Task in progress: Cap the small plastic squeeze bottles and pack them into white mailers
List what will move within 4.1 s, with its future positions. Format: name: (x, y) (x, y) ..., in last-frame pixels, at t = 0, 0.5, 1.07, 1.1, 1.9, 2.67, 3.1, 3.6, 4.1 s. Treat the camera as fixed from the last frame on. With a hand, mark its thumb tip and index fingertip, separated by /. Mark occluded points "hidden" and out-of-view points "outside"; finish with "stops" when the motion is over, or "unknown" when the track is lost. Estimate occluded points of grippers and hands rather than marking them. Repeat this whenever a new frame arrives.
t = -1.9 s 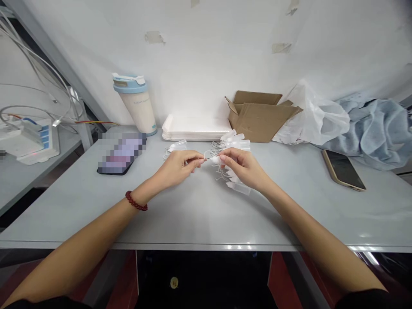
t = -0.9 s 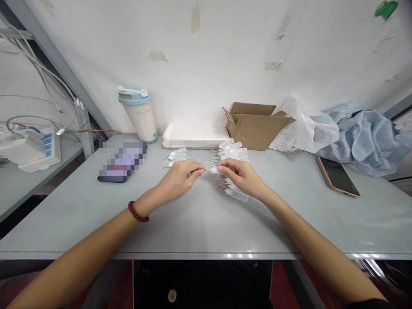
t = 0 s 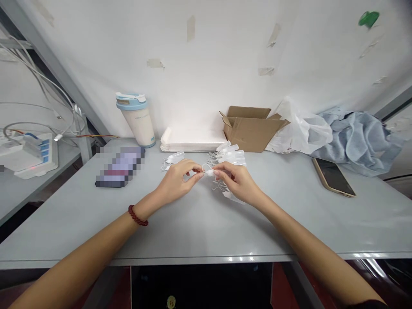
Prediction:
small translucent squeeze bottle: (214, 173) (213, 176) (214, 177) (214, 177) (182, 155) stops
small translucent squeeze bottle: hidden hidden hidden hidden hidden hidden (240, 167) (239, 163) (221, 168)
left hand: (202, 174)/(204, 175) (204, 175)/(203, 178) (206, 177)/(205, 182) (205, 176)/(204, 181) (171, 156)/(171, 158) (176, 154)/(176, 156) (177, 157)/(178, 158) (198, 165)/(198, 164) (202, 167)/(204, 177)
right hand: (215, 171)/(211, 173) (215, 174)/(210, 175) (215, 175)/(211, 176) (215, 175)/(211, 176) (231, 169)/(229, 169) (245, 166)/(241, 166) (246, 171)/(238, 167) (239, 165)/(234, 162) (226, 170)/(220, 167)

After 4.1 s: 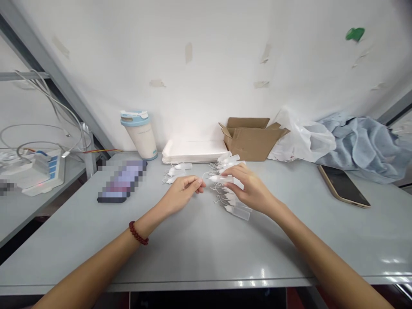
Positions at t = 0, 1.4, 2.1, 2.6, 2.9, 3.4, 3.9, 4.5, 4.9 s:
small translucent squeeze bottle: (222, 179) (217, 180) (219, 181) (218, 182) (218, 182) (216, 186) stops
left hand: (203, 179)/(206, 190) (204, 180)/(206, 190) (204, 180)/(204, 191) (204, 181)/(206, 190) (203, 181)/(203, 192) (205, 185)/(206, 194) (208, 188)/(207, 198) (207, 186)/(204, 193) (204, 188)/(205, 191)
right hand: (227, 182)/(222, 178) (227, 182)/(217, 178) (228, 182)/(219, 178) (228, 183)/(219, 179) (228, 183)/(219, 180) (229, 190)/(216, 184) (229, 191)/(216, 187) (226, 187)/(217, 184) (226, 185)/(219, 183)

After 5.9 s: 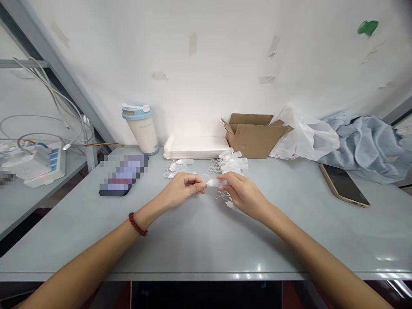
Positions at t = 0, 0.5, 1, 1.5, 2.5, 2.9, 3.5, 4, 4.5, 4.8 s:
small translucent squeeze bottle: (216, 183) (183, 163) (184, 167) stops
left hand: (208, 185)/(205, 193) (176, 164)/(172, 171) (173, 165)/(165, 177) (174, 165)/(169, 179) (211, 187)/(215, 182) (211, 190)/(213, 190) (212, 187)/(214, 192) (211, 186)/(213, 192) (210, 186)/(213, 192) (210, 190)/(212, 197)
right hand: (223, 185)/(217, 180) (238, 183)/(243, 195) (241, 183)/(235, 183) (240, 186)/(236, 186) (227, 189)/(223, 186) (227, 187)/(222, 184) (227, 192)/(222, 188) (225, 191)/(221, 186) (225, 192)/(220, 187) (224, 194)/(219, 191)

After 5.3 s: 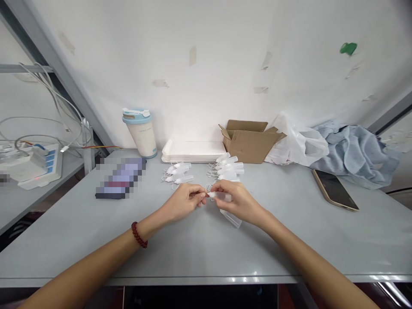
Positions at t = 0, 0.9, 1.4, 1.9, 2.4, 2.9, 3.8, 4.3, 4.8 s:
small translucent squeeze bottle: (221, 197) (220, 195) (220, 194) (217, 193) (215, 192) (191, 162) (185, 167) stops
small translucent squeeze bottle: hidden hidden hidden hidden hidden hidden (225, 217) (222, 197) (220, 200)
left hand: (206, 194)/(206, 203) (207, 193)/(205, 200) (208, 191)/(206, 199) (208, 191)/(203, 199) (206, 189)/(204, 196) (179, 165)/(179, 172) (195, 185)/(188, 196) (209, 193)/(210, 197) (209, 192)/(206, 202)
right hand: (218, 199)/(212, 195) (217, 197)/(212, 193) (218, 195)/(212, 192) (216, 194)/(208, 192) (216, 188)/(209, 189) (219, 184)/(217, 173) (226, 219)/(234, 221) (220, 199)/(226, 205) (219, 200)/(228, 207)

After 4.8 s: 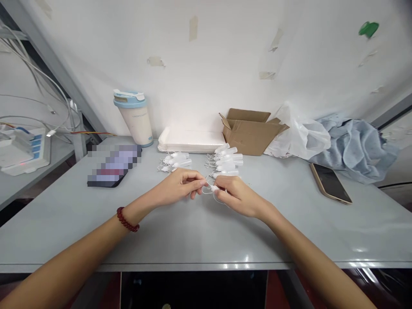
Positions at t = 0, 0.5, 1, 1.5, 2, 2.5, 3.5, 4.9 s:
small translucent squeeze bottle: (218, 191) (220, 190) (220, 190) (220, 191) (220, 191) (220, 195) (221, 200) (193, 183)
left hand: (207, 182)/(203, 193) (208, 182)/(204, 191) (207, 182)/(202, 193) (207, 183)/(206, 192) (208, 185)/(207, 193) (209, 190)/(208, 200) (211, 195)/(209, 203) (185, 180)/(178, 189)
right hand: (216, 191)/(225, 198) (218, 191)/(228, 197) (219, 192)/(228, 197) (219, 193)/(229, 198) (218, 194)/(229, 198) (217, 199)/(229, 200) (217, 204)/(221, 204) (215, 185)/(224, 192)

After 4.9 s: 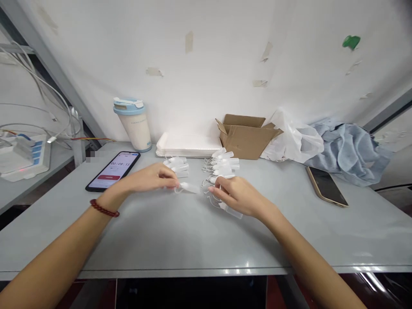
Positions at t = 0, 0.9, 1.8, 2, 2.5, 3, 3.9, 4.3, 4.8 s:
small translucent squeeze bottle: (189, 187) (177, 182) hidden hidden hidden hidden hidden hidden hidden
small translucent squeeze bottle: hidden (226, 210) (215, 196) (215, 193) (214, 191) (215, 190) (215, 194) (214, 195) (215, 189)
left hand: (181, 185)/(174, 194) (168, 192)/(159, 201) (202, 191)/(200, 198) (201, 190)/(203, 194) (201, 188)/(201, 192) (203, 188)/(201, 193) (204, 192)/(201, 197) (204, 192)/(202, 196) (201, 179)/(198, 189)
right hand: (211, 189)/(220, 196) (232, 215)/(239, 211) (218, 201)/(223, 203) (219, 196)/(221, 200) (216, 190)/(218, 197) (217, 190)/(219, 197) (216, 198)/(221, 201) (212, 199)/(217, 201) (213, 193)/(213, 192)

